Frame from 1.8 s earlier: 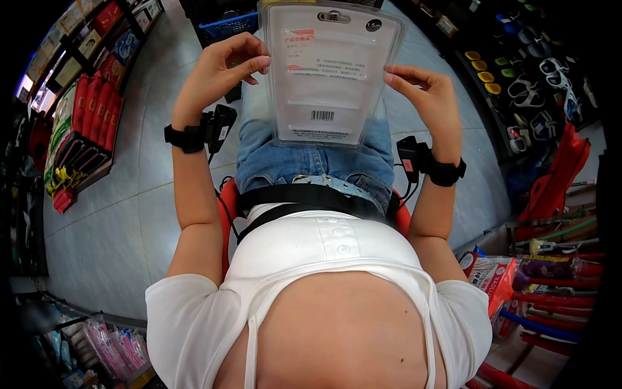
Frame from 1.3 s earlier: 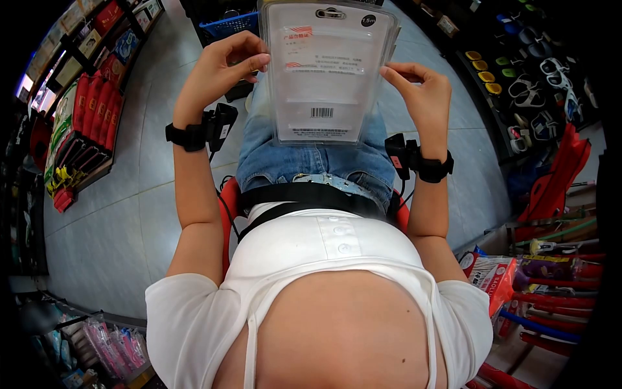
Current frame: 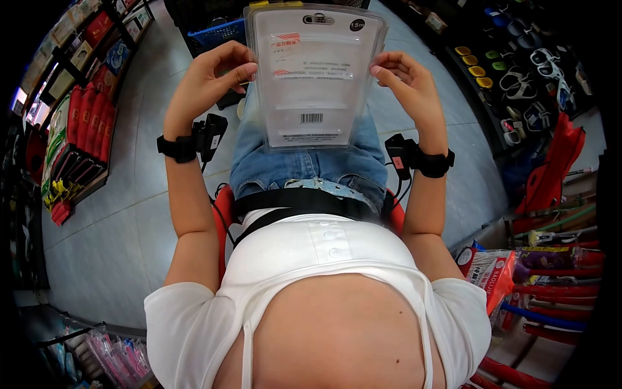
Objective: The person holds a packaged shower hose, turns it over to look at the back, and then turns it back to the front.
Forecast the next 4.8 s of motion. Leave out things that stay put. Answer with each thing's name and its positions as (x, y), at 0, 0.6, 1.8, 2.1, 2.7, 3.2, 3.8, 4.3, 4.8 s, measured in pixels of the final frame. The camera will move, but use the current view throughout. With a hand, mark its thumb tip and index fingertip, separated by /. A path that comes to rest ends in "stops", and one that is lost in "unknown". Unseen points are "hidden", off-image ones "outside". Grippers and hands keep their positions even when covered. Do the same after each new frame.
packaged metal shower hose: (313, 82) (316, 85) (316, 76) (317, 53) (317, 73) (316, 66) (320, 60) (321, 78) (317, 79)
left hand: (255, 68)/(254, 65) (257, 69)/(254, 56) (240, 53)/(240, 35) (243, 57)/(245, 45) (248, 84)/(245, 72) (248, 71)/(241, 62) (256, 59)/(248, 50) (258, 90)/(253, 77) (257, 97)/(252, 83)
right hand: (375, 70)/(375, 62) (380, 75)/(381, 66) (392, 67)/(399, 52) (390, 66)/(397, 56) (382, 89)/(388, 80) (385, 84)/(389, 68) (382, 76)/(389, 63) (388, 103)/(397, 92) (389, 104)/(384, 90)

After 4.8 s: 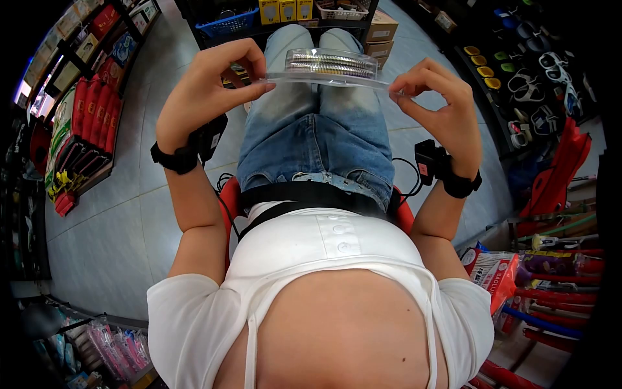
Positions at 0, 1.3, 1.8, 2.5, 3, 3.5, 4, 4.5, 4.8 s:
packaged metal shower hose: (328, 72) (329, 82) (334, 85) (330, 79) (326, 66) (316, 72) (314, 76) stops
left hand: (268, 88)/(262, 74) (306, 106)/(315, 81) (319, 111)/(324, 85) (314, 93)/(314, 76) (307, 72)/(309, 60) (293, 53)/(291, 44) (297, 59)/(284, 44) (278, 57)/(279, 45) (271, 58)/(279, 44)
right hand: (401, 100)/(396, 86) (384, 100)/(392, 86) (382, 106)/(391, 90) (374, 104)/(385, 89) (370, 92)/(385, 82) (349, 113)/(368, 97) (349, 112)/(366, 96) (344, 108)/(361, 93) (343, 107)/(358, 94)

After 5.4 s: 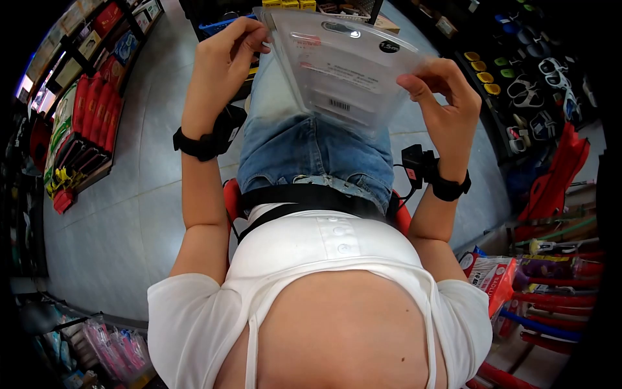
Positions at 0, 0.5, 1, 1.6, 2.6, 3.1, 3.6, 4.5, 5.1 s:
packaged metal shower hose: (342, 76) (338, 84) (338, 78) (331, 66) (328, 61) (328, 59) (329, 53) (330, 62) (333, 63)
left hand: (259, 33)/(264, 31) (274, 50)/(271, 35) (277, 60)/(265, 43) (274, 64)/(266, 50) (275, 54)/(256, 46) (276, 66)/(268, 61) (273, 51)/(270, 51) (275, 46)/(274, 53) (278, 50)/(276, 59)
right hand: (396, 79)/(409, 72) (407, 70)/(418, 54) (410, 80)/(426, 55) (402, 82)/(412, 67) (402, 79)/(413, 69) (390, 76)/(392, 70) (383, 68)/(384, 67) (392, 65)/(388, 66) (391, 66)/(389, 68)

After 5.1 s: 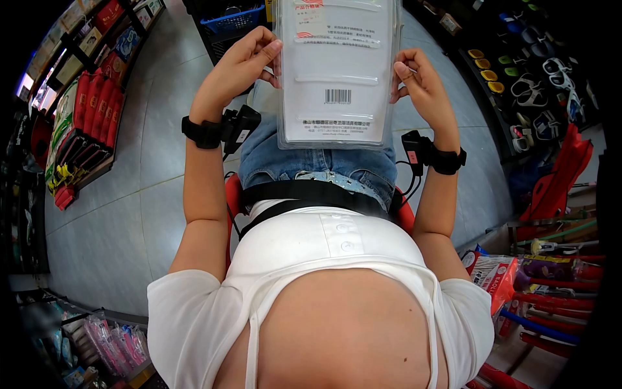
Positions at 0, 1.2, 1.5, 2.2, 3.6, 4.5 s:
packaged metal shower hose: (338, 58) (331, 83) (333, 84) stops
left hand: (282, 44)/(280, 53) (272, 41)/(276, 52) (275, 45)/(279, 53) (276, 48)/(281, 52) (270, 50)/(274, 54) (273, 53)/(275, 55)
right hand: (396, 62)/(394, 63) (388, 68)/(385, 62) (394, 72)/(391, 64) (405, 83)/(405, 75) (397, 83)/(402, 75) (397, 84)/(405, 78)

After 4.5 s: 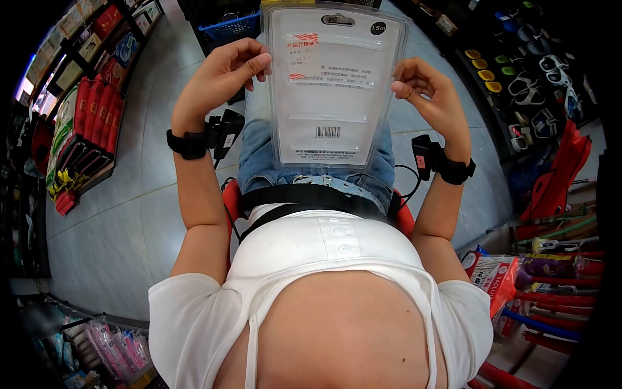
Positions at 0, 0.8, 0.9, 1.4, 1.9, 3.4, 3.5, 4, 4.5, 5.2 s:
left hand: (268, 60)/(270, 62) (270, 59)/(273, 59) (270, 59)/(273, 59) (270, 52)/(273, 58) (265, 51)/(272, 58) (298, 61)/(262, 61) stops

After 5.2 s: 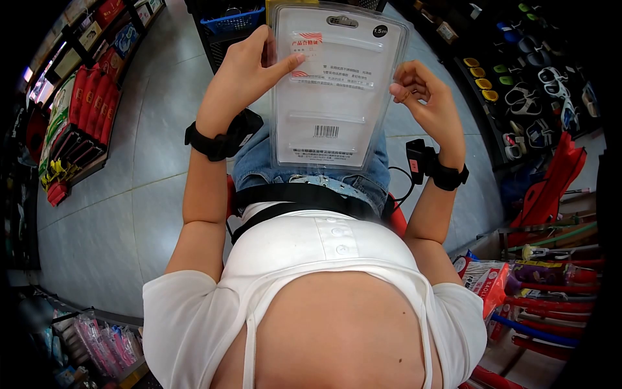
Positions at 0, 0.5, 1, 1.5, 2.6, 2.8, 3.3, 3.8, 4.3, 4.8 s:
packaged metal shower hose: (332, 91) (327, 90) (316, 85) (344, 91) (343, 80) (342, 79) (348, 90) (340, 92) stops
left hand: (308, 61)/(270, 59) (305, 58)/(267, 48) (305, 63)/(272, 41) (322, 79)/(304, 29) (296, 71)/(306, 61) (281, 62)/(293, 51) unknown
right hand: (391, 86)/(397, 80) (387, 88)/(387, 69) (388, 86)/(380, 59) (393, 83)/(377, 78) (382, 65)/(400, 46) (379, 84)/(390, 49) (385, 77)/(394, 50) (372, 82)/(383, 48) (372, 81)/(383, 48) (375, 86)/(384, 52)

